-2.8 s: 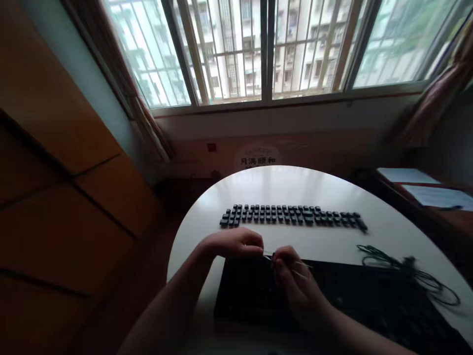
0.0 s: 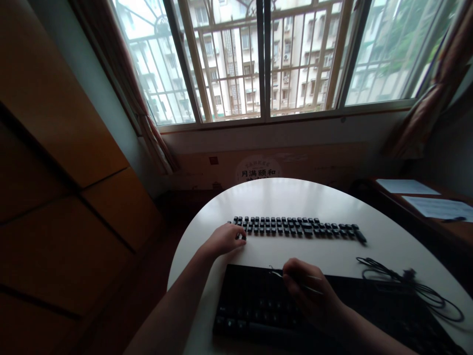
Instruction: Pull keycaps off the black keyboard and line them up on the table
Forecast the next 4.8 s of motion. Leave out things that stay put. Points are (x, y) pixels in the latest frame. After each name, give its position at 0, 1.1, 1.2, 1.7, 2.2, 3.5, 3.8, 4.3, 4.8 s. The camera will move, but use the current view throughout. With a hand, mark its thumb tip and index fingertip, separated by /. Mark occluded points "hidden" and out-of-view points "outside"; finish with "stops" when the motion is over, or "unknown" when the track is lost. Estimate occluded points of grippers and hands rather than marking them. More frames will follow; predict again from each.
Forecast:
wire keycap puller: (291, 278) (290, 280) (290, 279) (290, 279) (289, 279) (282, 289) (282, 286) (276, 301) (279, 297)
left hand: (244, 244)/(246, 240) (241, 239)/(245, 236) (241, 239)/(245, 236) (242, 239)/(245, 235) (252, 234)/(254, 234) (265, 257)/(264, 254) (266, 257)/(264, 255) (268, 255)/(263, 254) (268, 254)/(262, 254)
right hand: (285, 275)/(287, 286) (284, 277)/(286, 288) (284, 277)/(286, 287) (283, 278)/(286, 289) (283, 280)/(285, 287) (272, 293)/(276, 298) (271, 289)/(277, 298) (268, 309)/(275, 313) (269, 302)/(276, 307)

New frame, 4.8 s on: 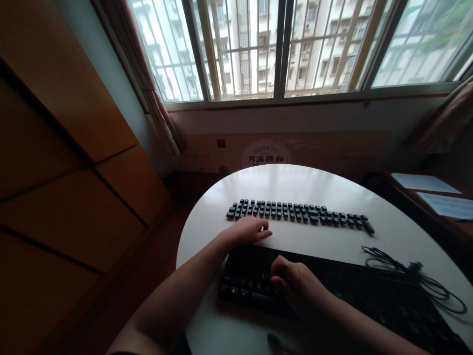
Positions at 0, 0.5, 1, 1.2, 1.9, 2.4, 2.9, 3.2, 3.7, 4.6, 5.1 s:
wire keycap puller: (280, 273) (288, 257) (291, 251) (291, 250) (288, 249) (288, 250) (289, 251) (287, 253) (286, 255) stops
black keycap: hidden (272, 263) (271, 246) (270, 243) (266, 240) (266, 221) (265, 219) stops
left hand: (271, 235)/(265, 235) (271, 235)/(265, 237) (277, 246)/(274, 248) (276, 244)/(272, 245) (268, 241)/(268, 242) (270, 226)/(265, 228) (267, 220)/(268, 224) (270, 223)/(267, 225) (267, 222)/(267, 223) (265, 218)/(264, 221) (267, 218)/(262, 225)
right hand: (271, 277)/(276, 282) (285, 254)/(284, 262) (290, 254)/(287, 258) (291, 253)/(287, 256) (289, 251)/(284, 254) (288, 251)/(283, 256) (286, 251)/(283, 259) (285, 253)/(282, 261) (283, 255)/(281, 264) stops

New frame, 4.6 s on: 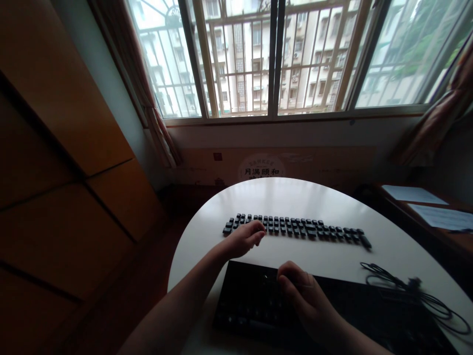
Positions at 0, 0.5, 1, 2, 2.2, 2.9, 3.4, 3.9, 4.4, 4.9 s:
wire keycap puller: (285, 276) (284, 276) (285, 276) (281, 282) (281, 282) (279, 284) stops
black keycap: (263, 232) (263, 232) (264, 235) (265, 240) (265, 241) (266, 243) (265, 244) (265, 245) (266, 247) (266, 249)
left hand: (263, 234)/(263, 237) (266, 234)/(261, 242) (267, 238)/(265, 241) (268, 245)/(267, 243) (268, 246)/(268, 245) (269, 250)/(268, 249) (269, 252)/(268, 250) (268, 253)/(268, 251) (268, 255)/(269, 252) (267, 257)/(269, 254)
right hand: (280, 277)/(281, 290) (280, 278)/(280, 289) (279, 278)/(281, 290) (274, 286)/(277, 297) (274, 287)/(276, 296) (272, 289)/(276, 299) (272, 293)/(275, 300) stops

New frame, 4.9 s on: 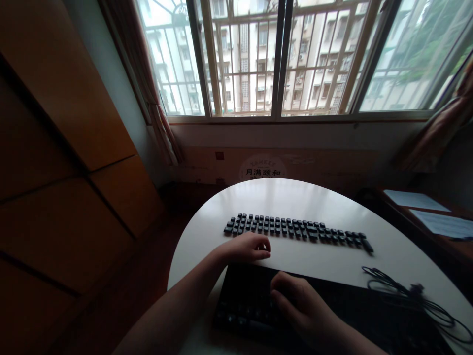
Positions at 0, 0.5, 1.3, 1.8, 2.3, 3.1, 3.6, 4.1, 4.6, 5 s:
wire keycap puller: (279, 288) (280, 288) (282, 290) (283, 289) (282, 293) (283, 293) (287, 286) stops
black keycap: (268, 249) (268, 247) (250, 214) (255, 230) stops
left hand: (269, 258)/(270, 255) (269, 255)/(270, 251) (250, 218)/(250, 213) (254, 235)/(256, 231) (253, 241)/(256, 236) (252, 236)/(255, 230) (255, 229)/(256, 229) (259, 232)/(258, 235) (271, 265)/(265, 264) (267, 274)/(263, 268)
right hand: (273, 294)/(275, 302) (274, 294)/(277, 301) (276, 293)/(277, 299) (277, 293)/(278, 301) (277, 295)/(278, 301) (278, 295)/(280, 303) (282, 287)/(280, 296) (288, 279)/(286, 290) (286, 286)/(288, 295) (283, 281)/(285, 294)

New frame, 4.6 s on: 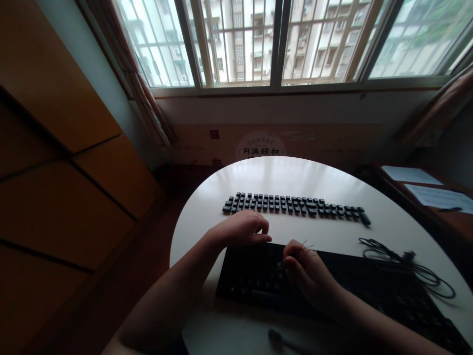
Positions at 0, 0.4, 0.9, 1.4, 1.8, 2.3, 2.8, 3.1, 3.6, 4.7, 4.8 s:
wire keycap puller: (289, 257) (287, 257) (285, 263) (283, 271) (298, 260) (290, 258) (290, 250) (290, 248) (291, 252) (290, 255) (289, 255)
black keycap: hidden hidden hidden hidden (275, 259) (272, 247) (270, 240) (269, 237) (260, 221) (260, 210) (259, 209)
left hand: (269, 241)/(264, 240) (266, 249)/(261, 244) (265, 249)/(261, 243) (266, 249)/(261, 244) (265, 249)/(260, 244) (273, 246)/(273, 247) (270, 245)/(272, 244) (267, 242)/(271, 241) (260, 226)/(262, 225) (260, 213)/(264, 211) (260, 213)/(265, 209)
right hand: (284, 259)/(286, 266) (282, 255)/(283, 266) (276, 267)/(284, 278) (273, 277)/(283, 290) (293, 251)/(294, 271) (286, 253)/(288, 267) (288, 249)/(286, 261) (287, 248)/(286, 261) (288, 249)/(290, 265) stops

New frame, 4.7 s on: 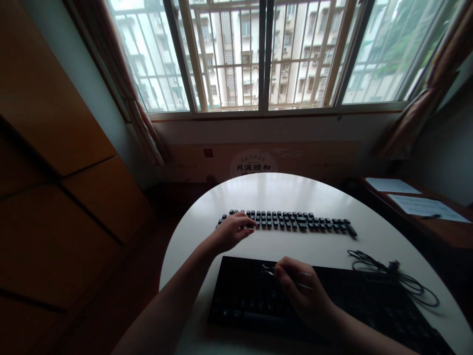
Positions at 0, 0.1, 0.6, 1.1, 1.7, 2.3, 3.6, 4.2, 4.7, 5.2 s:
wire keycap puller: (282, 273) (281, 273) (281, 275) (281, 275) (281, 275) (281, 276) (276, 283) stops
black keycap: (253, 228) (252, 227) (252, 227) (252, 226) (253, 230) (254, 232) (255, 234) (256, 236) (256, 238) (257, 250)
left hand: (253, 231)/(257, 229) (253, 231)/(257, 227) (254, 231)/(255, 229) (251, 228)/(255, 226) (254, 233)/(257, 231) (255, 236)/(256, 234) (255, 239)/(257, 237) (256, 241)/(258, 239) (256, 242)/(259, 240) (256, 246)/(259, 244)
right hand: (276, 269)/(280, 285) (277, 269)/(281, 286) (275, 270)/(280, 286) (276, 272)/(280, 288) (275, 272)/(279, 288) (274, 272)/(278, 288) (269, 281)/(273, 294) stops

